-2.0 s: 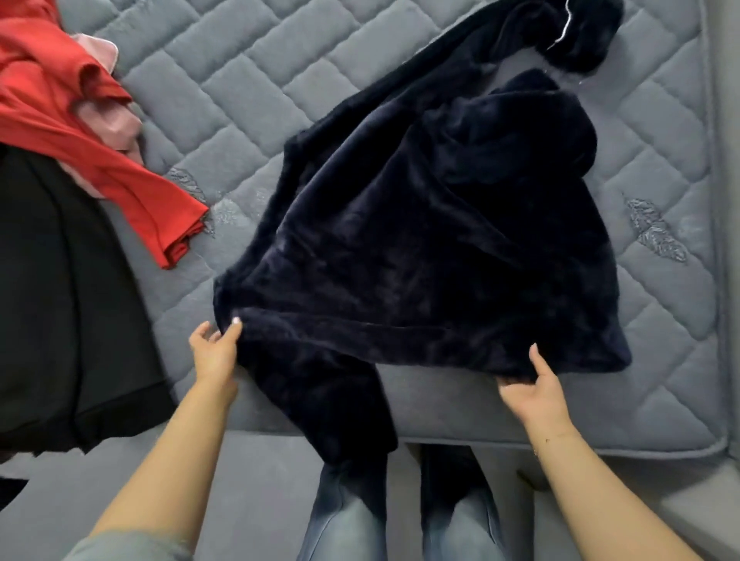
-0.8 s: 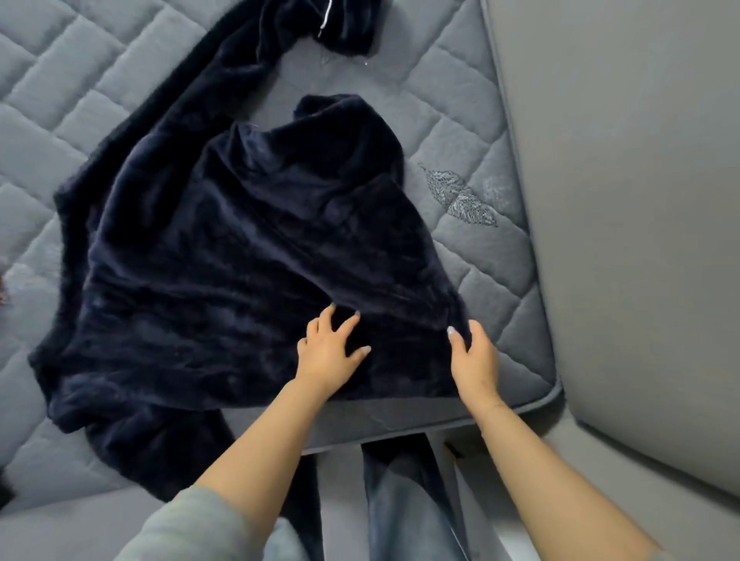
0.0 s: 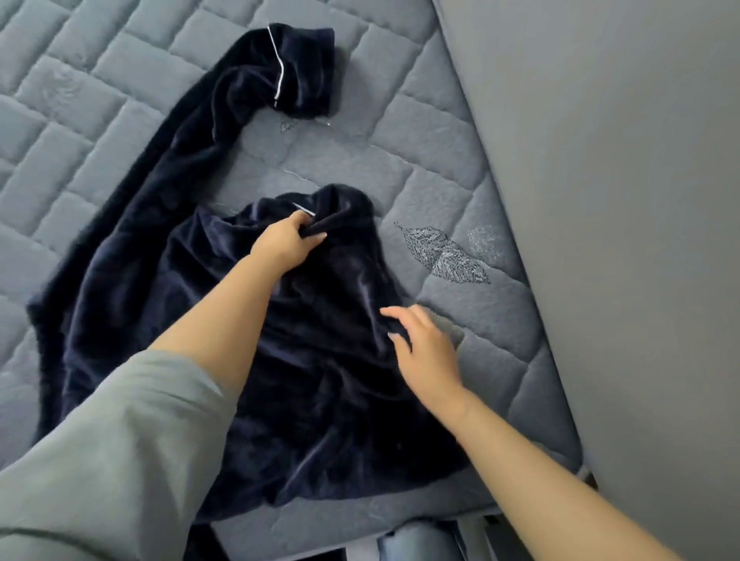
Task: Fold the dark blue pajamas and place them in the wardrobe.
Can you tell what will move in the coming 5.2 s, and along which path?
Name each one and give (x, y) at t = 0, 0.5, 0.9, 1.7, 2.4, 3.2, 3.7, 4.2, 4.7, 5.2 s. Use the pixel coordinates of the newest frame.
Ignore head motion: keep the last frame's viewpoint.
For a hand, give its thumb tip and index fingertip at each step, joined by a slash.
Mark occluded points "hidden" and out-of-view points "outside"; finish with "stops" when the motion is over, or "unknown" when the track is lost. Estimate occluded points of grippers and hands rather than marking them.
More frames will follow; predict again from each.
dark blue velvet pajama top: (260, 353) (220, 372) (216, 376) (294, 332) (297, 336) (187, 376) (191, 362) (201, 334) (146, 319) (177, 320)
left hand: (325, 233)/(311, 227) (157, 282)/(166, 261) (254, 302)/(244, 274) (365, 229)/(341, 208) (367, 232)/(364, 227) (60, 400)/(69, 384) (27, 306)/(22, 287) (93, 210)/(97, 221) (18, 228)/(1, 201) (149, 196)/(166, 184)
right hand: (394, 333)/(383, 306) (412, 396)/(397, 374) (387, 418)/(415, 397) (439, 439)/(444, 421) (468, 417)/(466, 415) (112, 486)/(111, 458) (114, 420)/(119, 392) (121, 336)/(148, 294) (115, 341)/(135, 296) (210, 262)/(205, 249)

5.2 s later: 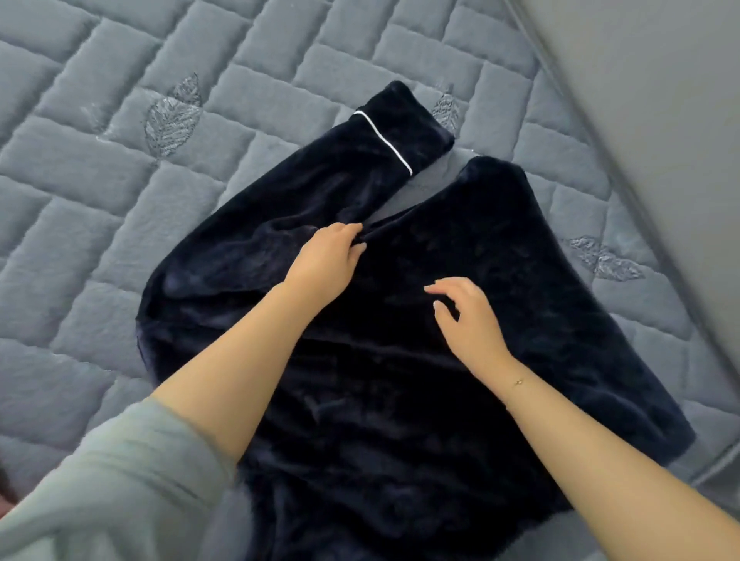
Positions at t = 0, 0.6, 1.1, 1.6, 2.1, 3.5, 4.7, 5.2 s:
dark blue velvet pajama top: (405, 370) (433, 363) (418, 350) (413, 334) (402, 337) (392, 336) (392, 336) (412, 360)
left hand: (361, 241)/(358, 227) (353, 265)/(341, 243) (335, 226)/(309, 226) (356, 199)/(347, 205) (326, 188)/(319, 166) (460, 368)/(440, 328) outside outside
right hand: (438, 302)/(424, 290) (488, 161)/(495, 165) (562, 152)/(566, 144) (510, 127)/(515, 127) (490, 155)/(516, 128) (521, 348)/(521, 315) outside outside

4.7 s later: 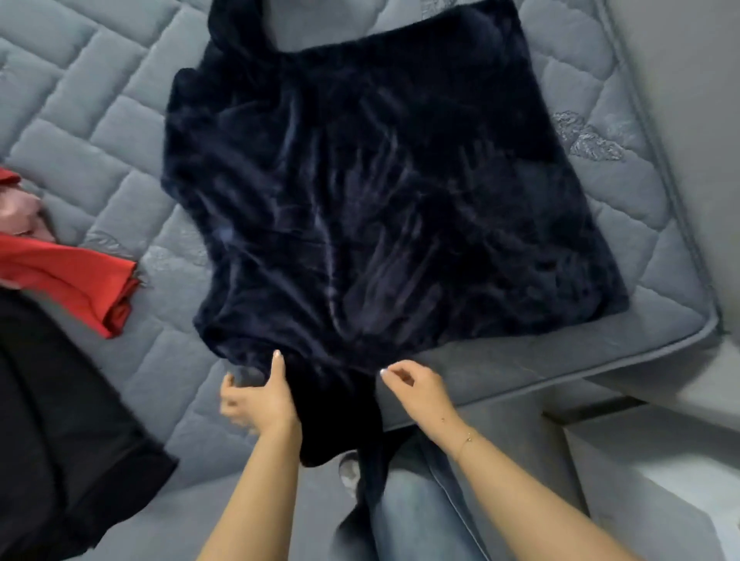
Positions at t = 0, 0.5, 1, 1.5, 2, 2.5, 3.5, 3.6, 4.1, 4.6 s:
dark blue velvet pajama top: (376, 202) (370, 210) (368, 205) (359, 162) (355, 166) (334, 170) (343, 155) (346, 161) (346, 144) (355, 160)
left hand: (280, 351)/(239, 372) (261, 421)/(271, 425) (269, 399)/(271, 406) (213, 298)/(221, 283) (215, 341)/(206, 338) (169, 303)/(172, 305) (245, 206)/(277, 219) (255, 201)/(274, 212) (247, 220)/(247, 205) (274, 261)/(232, 282)
right hand: (380, 373)/(382, 376) (366, 424)/(373, 411) (509, 290)/(494, 298) (531, 160)/(525, 174) (437, 285)/(432, 279) (335, 325)/(340, 324) (406, 250)/(404, 277) (421, 236)/(414, 259) (496, 78)/(494, 67) (541, 184)/(567, 171)

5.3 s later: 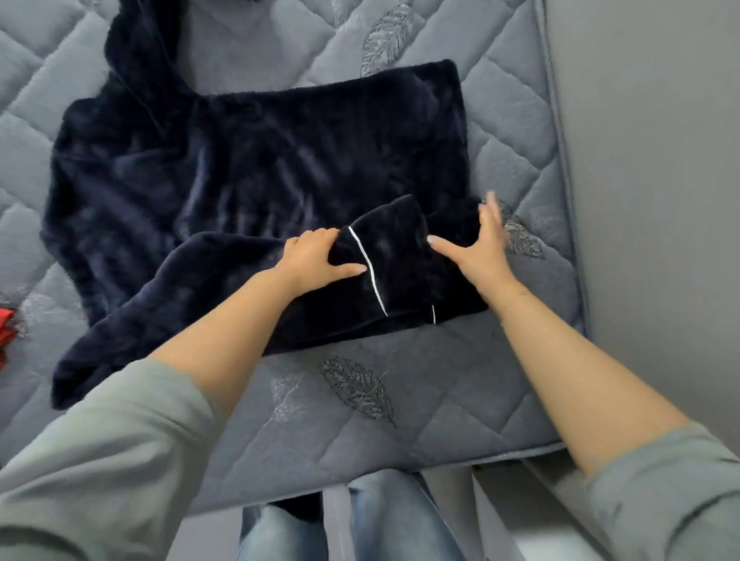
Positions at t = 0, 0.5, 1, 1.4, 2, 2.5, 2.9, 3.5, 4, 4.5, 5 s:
dark blue velvet pajama top: (266, 214) (290, 230) (287, 220) (286, 218) (284, 219) (281, 233) (281, 233) (281, 233) (291, 237) (279, 272) (282, 254)
left hand: (365, 266)/(351, 246) (370, 307)/(371, 284) (371, 268)/(367, 252) (369, 259)/(356, 244) (303, 299)/(289, 262) (213, 319)/(198, 284) (204, 290)/(203, 256) (313, 131)/(290, 95) (290, 114)/(270, 102) (296, 245)/(304, 221) (131, 154)/(84, 140)
right hand: (427, 238)/(467, 207) (453, 321)/(463, 300) (486, 271)/(488, 259) (439, 284)/(460, 251) (439, 282)/(446, 247) (373, 290)/(383, 250) (355, 258)/(362, 235) (362, 119)/(372, 79) (392, 100)/(397, 81) (417, 225)/(407, 210) (180, 87)/(228, 104)

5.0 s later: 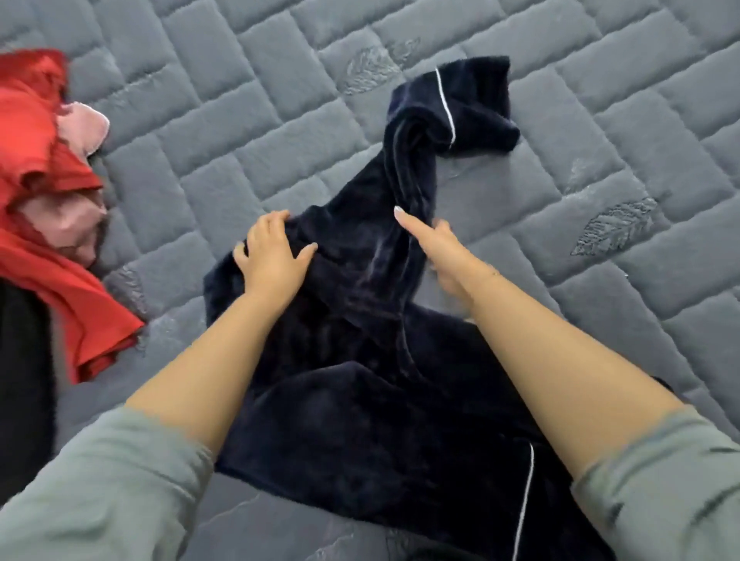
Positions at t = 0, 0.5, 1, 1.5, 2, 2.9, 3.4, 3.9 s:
dark blue velvet pajama top: (393, 376) (374, 381) (371, 400) (358, 411) (369, 414) (391, 417) (383, 417) (384, 429)
left hand: (314, 242)/(282, 212) (267, 286)/(253, 283) (217, 380)/(242, 334) (234, 424)/(242, 385) (276, 426)/(283, 400) (309, 399)/(260, 372) (317, 391)/(311, 374) (301, 421)/(278, 391)
right hand: (394, 210)/(418, 221) (409, 215)/(402, 217) (378, 398)/(416, 391) (425, 318)/(430, 302) (446, 407)/(438, 401) (552, 448)/(547, 445) (570, 414)/(549, 407) (580, 522)/(584, 516)

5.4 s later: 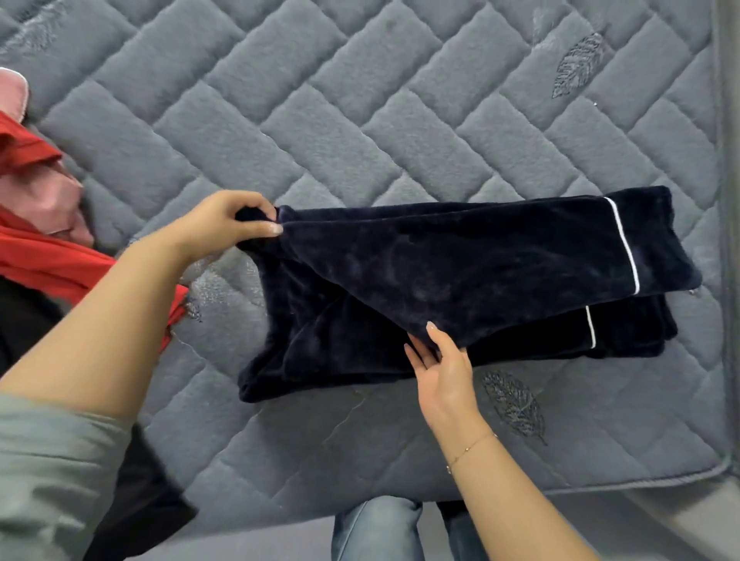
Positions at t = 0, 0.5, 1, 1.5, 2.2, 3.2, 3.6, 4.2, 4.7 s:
dark blue velvet pajama top: (457, 289) (453, 288) (434, 284) (477, 290) (500, 290) (417, 296) (392, 281) (353, 291) (366, 298)
left hand: (280, 231)/(274, 225) (362, 247)/(362, 238) (539, 307)/(537, 262) (632, 289)/(647, 260) (659, 340)/(651, 278) (389, 269)/(400, 264) (359, 288)/(349, 277) (274, 340)/(278, 337) (296, 355)/(297, 346)
right hand: (423, 328)/(433, 320) (459, 363)/(450, 354) (659, 353)/(625, 351) (663, 294)/(623, 285) (664, 288)/(621, 281) (449, 272)/(413, 263) (450, 275)/(448, 235) (328, 298)/(338, 251) (317, 375)/(331, 313)

